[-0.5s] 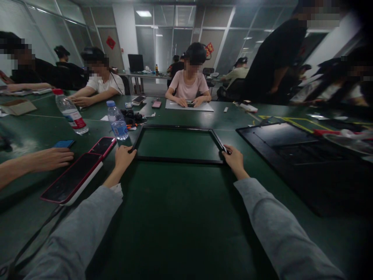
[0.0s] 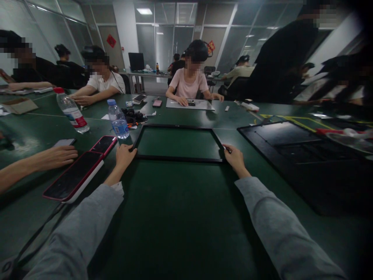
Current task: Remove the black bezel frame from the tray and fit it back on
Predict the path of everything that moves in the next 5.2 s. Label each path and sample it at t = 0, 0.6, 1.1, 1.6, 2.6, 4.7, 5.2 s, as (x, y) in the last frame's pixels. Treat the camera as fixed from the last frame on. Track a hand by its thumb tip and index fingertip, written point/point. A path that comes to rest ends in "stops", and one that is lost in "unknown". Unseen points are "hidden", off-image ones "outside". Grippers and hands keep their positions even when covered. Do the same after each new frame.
black bezel frame: (179, 143) (179, 142) (179, 142) (183, 118) (181, 123) (185, 130) (184, 127)
left hand: (136, 148)/(134, 146) (136, 149)/(134, 146) (136, 148)/(134, 146) (130, 140)/(126, 133) (131, 141)/(128, 133) (148, 151)/(144, 149) (146, 149)/(143, 147)
right hand: (224, 150)/(222, 145) (224, 151)/(224, 146) (224, 151)/(223, 146) (231, 144)/(233, 137) (230, 144)/(230, 141) unknown

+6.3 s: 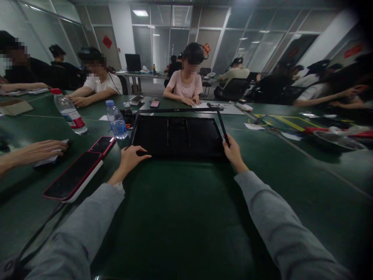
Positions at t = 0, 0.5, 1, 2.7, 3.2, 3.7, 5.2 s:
black bezel frame: (180, 133) (179, 138) (177, 138) hidden hidden (304, 127) (175, 139)
black plastic tray: (179, 138) (179, 138) (177, 139) hidden hidden (301, 154) (301, 154)
left hand: (149, 156)/(145, 153) (149, 152)/(146, 146) (134, 147)/(132, 143) (131, 143)/(133, 141) (132, 144)/(134, 142) (133, 145)/(134, 142) (134, 144)/(132, 146)

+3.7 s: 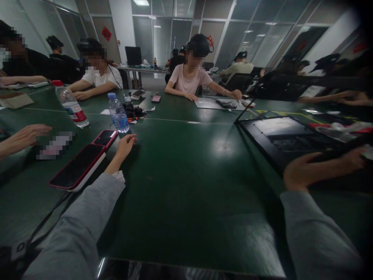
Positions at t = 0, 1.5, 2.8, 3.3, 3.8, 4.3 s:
black bezel frame: (309, 121) (177, 133) (176, 136) (176, 133) (187, 115) (184, 114)
left hand: (135, 138)/(137, 135) (136, 138)/(134, 140) (137, 139)/(135, 138) (135, 135)/(135, 132) (135, 129)/(129, 122) (137, 130)/(127, 121)
right hand: (318, 158)/(353, 154) (218, 138)/(219, 133) (217, 141)/(215, 138) (217, 138)/(218, 136) (235, 130)/(233, 130) (228, 131)/(230, 128)

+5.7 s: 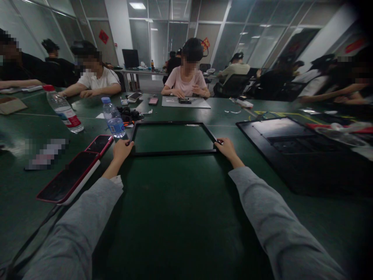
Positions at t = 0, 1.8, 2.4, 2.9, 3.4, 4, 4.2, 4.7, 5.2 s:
black bezel frame: (173, 138) (178, 133) (181, 127) (182, 128) (182, 133) stops
black plastic tray: (303, 152) (309, 153) (209, 135) (179, 130) (180, 133) stops
left hand: (132, 142)/(129, 141) (146, 151)/(141, 149) (144, 148)/(139, 146) (148, 148)/(142, 145) (149, 148)/(146, 146) (149, 144)/(147, 147) (138, 140)/(134, 134) (136, 139)/(135, 134) (135, 140)/(135, 135)
right hand: (216, 143)/(215, 140) (293, 172)/(343, 181) (223, 157)/(241, 150) (240, 135)/(227, 140) (225, 147)/(225, 146) (225, 144)/(225, 140) stops

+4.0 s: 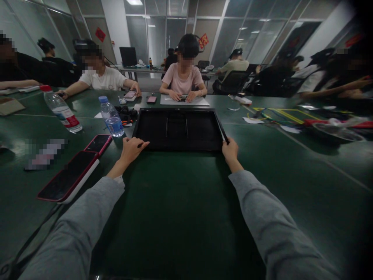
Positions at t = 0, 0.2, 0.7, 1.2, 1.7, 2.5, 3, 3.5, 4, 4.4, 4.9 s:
left hand: (147, 142)/(145, 145) (137, 139)/(132, 133) (134, 138)/(134, 133) (134, 138)/(134, 134) (133, 138)/(132, 132) (134, 139)/(131, 135) (132, 139)/(128, 136) (144, 139)/(140, 129) (144, 142)/(142, 132) stops
right hand: (224, 141)/(223, 137) (223, 141)/(223, 137) (223, 142)/(223, 138) (223, 141)/(223, 137) (223, 141)/(223, 136) (221, 142)/(222, 136) (221, 140)/(220, 135) (206, 140)/(212, 128) (204, 142)/(203, 136) (204, 142)/(207, 129) (204, 142)/(206, 131)

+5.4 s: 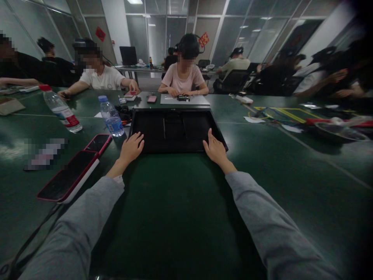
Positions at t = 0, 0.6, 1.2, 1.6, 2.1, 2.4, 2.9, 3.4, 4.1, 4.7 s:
right hand: (204, 141)/(210, 129) (205, 142)/(205, 132) (205, 142)/(204, 133) (205, 142)/(203, 134) (205, 142)/(203, 131) (205, 142)/(200, 137) (206, 142)/(210, 126) (206, 142)/(209, 127) (206, 142)/(209, 127) (206, 142)/(202, 134)

